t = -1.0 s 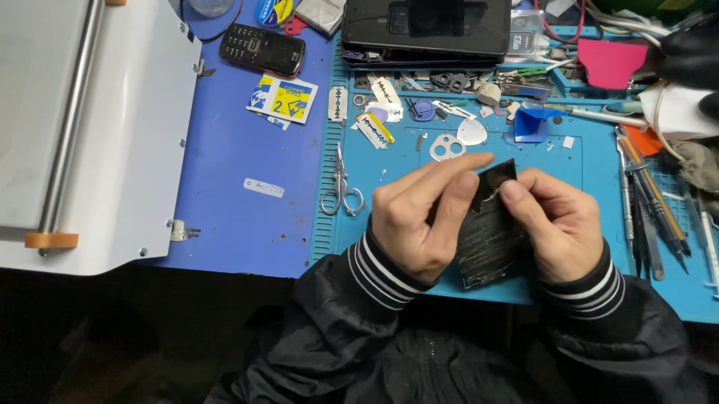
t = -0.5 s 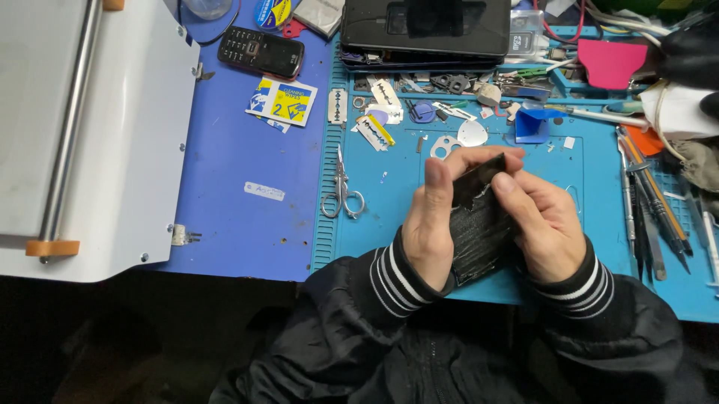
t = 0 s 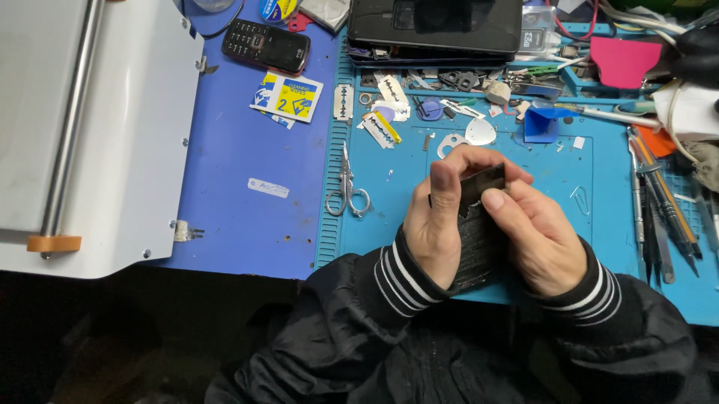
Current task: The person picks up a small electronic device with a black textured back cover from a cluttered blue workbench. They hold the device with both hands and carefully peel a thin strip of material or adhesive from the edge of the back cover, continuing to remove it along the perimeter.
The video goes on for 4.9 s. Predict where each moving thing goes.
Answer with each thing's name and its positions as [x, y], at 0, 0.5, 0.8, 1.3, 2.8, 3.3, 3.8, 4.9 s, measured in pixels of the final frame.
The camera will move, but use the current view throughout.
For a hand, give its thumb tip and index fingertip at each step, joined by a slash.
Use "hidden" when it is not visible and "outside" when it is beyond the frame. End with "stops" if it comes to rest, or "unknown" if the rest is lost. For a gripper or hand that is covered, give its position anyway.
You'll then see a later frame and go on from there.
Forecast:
left hand: [437, 166]/[509, 174] [414, 164]/[508, 173] [411, 156]/[508, 177] [413, 152]/[508, 177] [415, 153]/[508, 175] [420, 159]/[508, 175] [429, 163]/[511, 177] [427, 158]/[512, 177]
right hand: [492, 194]/[476, 211] [490, 188]/[466, 203] [486, 205]/[463, 195] [486, 206]/[464, 195] [477, 215]/[461, 184] [475, 218]/[462, 204] [486, 208]/[465, 186] [484, 199]/[463, 193]

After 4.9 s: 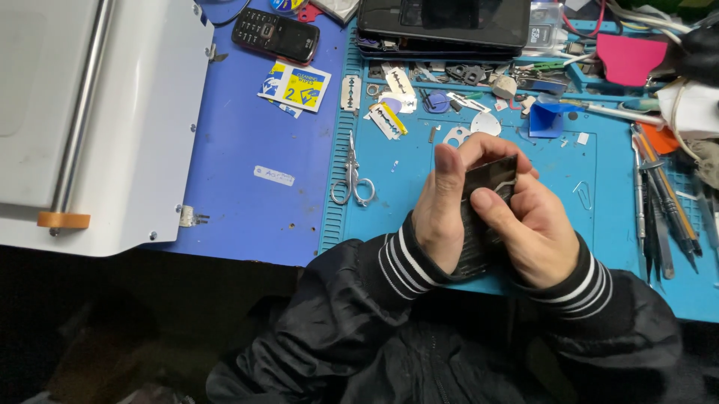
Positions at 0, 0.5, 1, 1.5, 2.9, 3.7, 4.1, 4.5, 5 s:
left hand: [441, 147]/[523, 170] [438, 143]/[520, 172] [422, 138]/[516, 170] [425, 139]/[514, 171] [451, 160]/[522, 170] [446, 161]/[513, 163] [433, 151]/[511, 165] [440, 156]/[508, 164] [438, 142]/[517, 173]
right hand: [493, 193]/[471, 187] [487, 201]/[475, 204] [508, 191]/[499, 205] [495, 192]/[473, 197] [505, 190]/[506, 212] [500, 182]/[505, 216] [516, 180]/[494, 204] [499, 182]/[502, 219] [511, 187]/[513, 222]

